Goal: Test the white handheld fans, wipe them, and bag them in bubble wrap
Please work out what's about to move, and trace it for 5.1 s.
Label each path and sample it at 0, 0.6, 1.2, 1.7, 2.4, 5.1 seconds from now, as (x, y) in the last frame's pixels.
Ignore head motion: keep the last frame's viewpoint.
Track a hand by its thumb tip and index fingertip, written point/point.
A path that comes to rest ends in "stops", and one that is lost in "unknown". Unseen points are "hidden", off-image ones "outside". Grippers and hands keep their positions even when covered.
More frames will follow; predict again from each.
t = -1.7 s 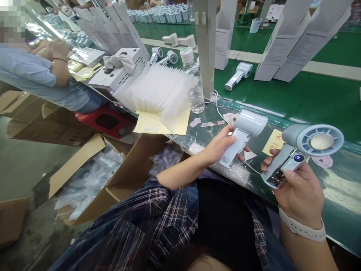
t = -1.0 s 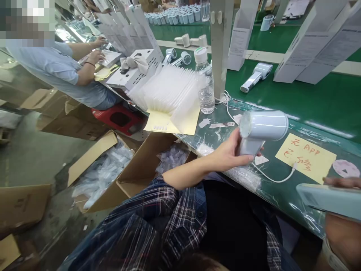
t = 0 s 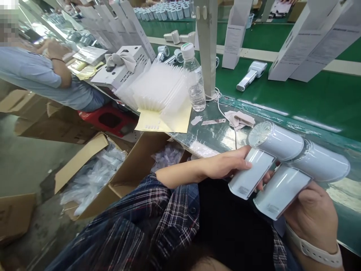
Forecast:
pale blue-white handheld fan: (264, 157) (275, 156) (274, 154) (277, 159) (269, 164) (252, 128)
pale blue-white handheld fan: (299, 175) (305, 173) (325, 179) (311, 176) (322, 194) outside
left hand: (260, 168)/(265, 170) (263, 171)/(281, 166) (270, 154)/(270, 161) (269, 181)/(261, 157) (260, 172)/(267, 159) (245, 144)/(257, 129)
right hand: (309, 192)/(274, 173) (311, 171)/(285, 173) (341, 186)/(302, 174) (312, 169)/(300, 166) (273, 186)/(300, 165) (339, 183)/outside

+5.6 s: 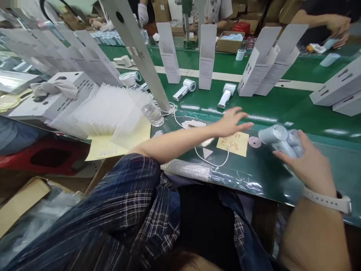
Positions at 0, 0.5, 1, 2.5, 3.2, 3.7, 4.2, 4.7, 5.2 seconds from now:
pale blue-white handheld fan: (278, 140) (327, 154) (327, 154) hidden hidden hidden hidden hidden hidden
pale blue-white handheld fan: (295, 142) (355, 162) (355, 162) hidden hidden hidden hidden hidden hidden
pale blue-white handheld fan: (227, 95) (225, 98) (204, 99) hidden (170, 132) (140, 145) (165, 142) (194, 132) (194, 135)
pale blue-white handheld fan: (185, 89) (185, 89) (198, 90) hidden (190, 119) (166, 135) (197, 135) (235, 136) (223, 141)
white charging cable: (204, 160) (203, 158) (207, 156) (168, 164) (177, 165) (174, 132) stops
small pale wiping cloth: (193, 124) (193, 124) (193, 124) hidden hidden (199, 129) (194, 129) (184, 131) (184, 131)
left hand: (253, 125)/(247, 117) (227, 104)/(222, 99) (207, 103)/(197, 98) unknown
right hand: (271, 150)/(296, 133) (226, 153)/(229, 155) (230, 152)/(231, 153) (197, 157)/(199, 168) (201, 154)/(202, 162) (206, 130)/(205, 125) (211, 135)/(209, 119) (226, 152)/(230, 142) (220, 158)/(222, 150)

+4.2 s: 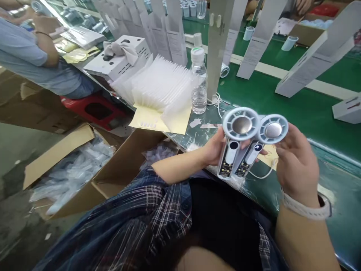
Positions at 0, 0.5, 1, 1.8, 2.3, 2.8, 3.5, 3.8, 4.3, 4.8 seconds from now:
pale blue-white handheld fan: (235, 140) (262, 137) (263, 141) (255, 143) (257, 142) (254, 140) (258, 143) (258, 143) (265, 151) (268, 142)
pale blue-white handheld fan: (263, 142) (334, 165) (306, 164) (291, 167) (295, 165) (299, 165) (305, 170) (294, 166) (298, 170) (323, 172)
left hand: (223, 128)/(242, 151) (267, 152)/(265, 139) (263, 173)/(259, 146) (262, 159)/(254, 145) (260, 160)/(255, 144) (259, 165)/(253, 145) (262, 171)/(253, 148) (265, 170)/(250, 146) (261, 154)/(252, 146) (267, 147)/(273, 150)
right hand: (266, 144)/(267, 124) (292, 174)/(294, 162) (278, 176)/(278, 166) (278, 175)/(271, 165) (281, 173)/(271, 163) (284, 172)/(276, 162) (300, 174)/(283, 166) (300, 172)/(276, 163) (295, 173)/(280, 168) (340, 174)/(291, 169)

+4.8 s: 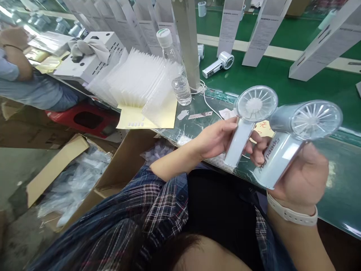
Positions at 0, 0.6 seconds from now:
pale blue-white handheld fan: (248, 120) (262, 130)
pale blue-white handheld fan: (293, 138) (305, 144)
left hand: (245, 125)/(256, 128) (253, 149)/(249, 129)
right hand: (315, 139)/(273, 144) (311, 144)/(297, 133)

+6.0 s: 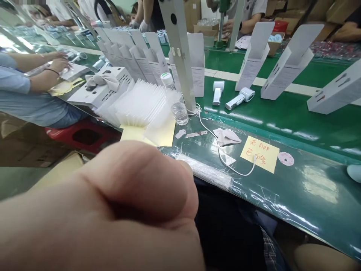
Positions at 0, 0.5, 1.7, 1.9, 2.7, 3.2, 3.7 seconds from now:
pale blue-white handheld fan: (240, 98) (240, 98) (219, 113) (223, 122) (224, 126) (214, 128) (215, 132)
pale blue-white handheld fan: (218, 92) (218, 92) (235, 112) (242, 116) (242, 119) (237, 119) (236, 123)
white charging cable: (223, 162) (223, 162) (224, 171) (223, 171) (204, 138) (214, 168) (223, 177)

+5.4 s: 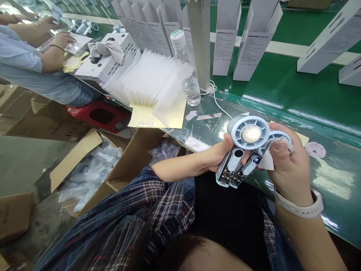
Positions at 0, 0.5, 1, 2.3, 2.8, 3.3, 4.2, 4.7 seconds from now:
pale blue-white handheld fan: (240, 147) (245, 148) (244, 151) (171, 106) (170, 87) (183, 97) (213, 123) (248, 146)
pale blue-white handheld fan: (264, 154) (266, 156) (269, 158) (181, 100) (179, 86) (194, 96) (232, 122) (276, 155)
small pale wiping cloth: hidden (279, 155) (284, 155) (246, 115) (246, 115) (253, 116) (265, 119) hidden
clear plastic bottle: (186, 69) (186, 69) (186, 69) (243, 153) (248, 164) (229, 86) (175, 66) (175, 66)
left hand: (222, 130)/(240, 164) (231, 127)/(247, 163) (222, 140)/(243, 166) (159, 107)/(181, 115) (171, 89)/(180, 92) unknown

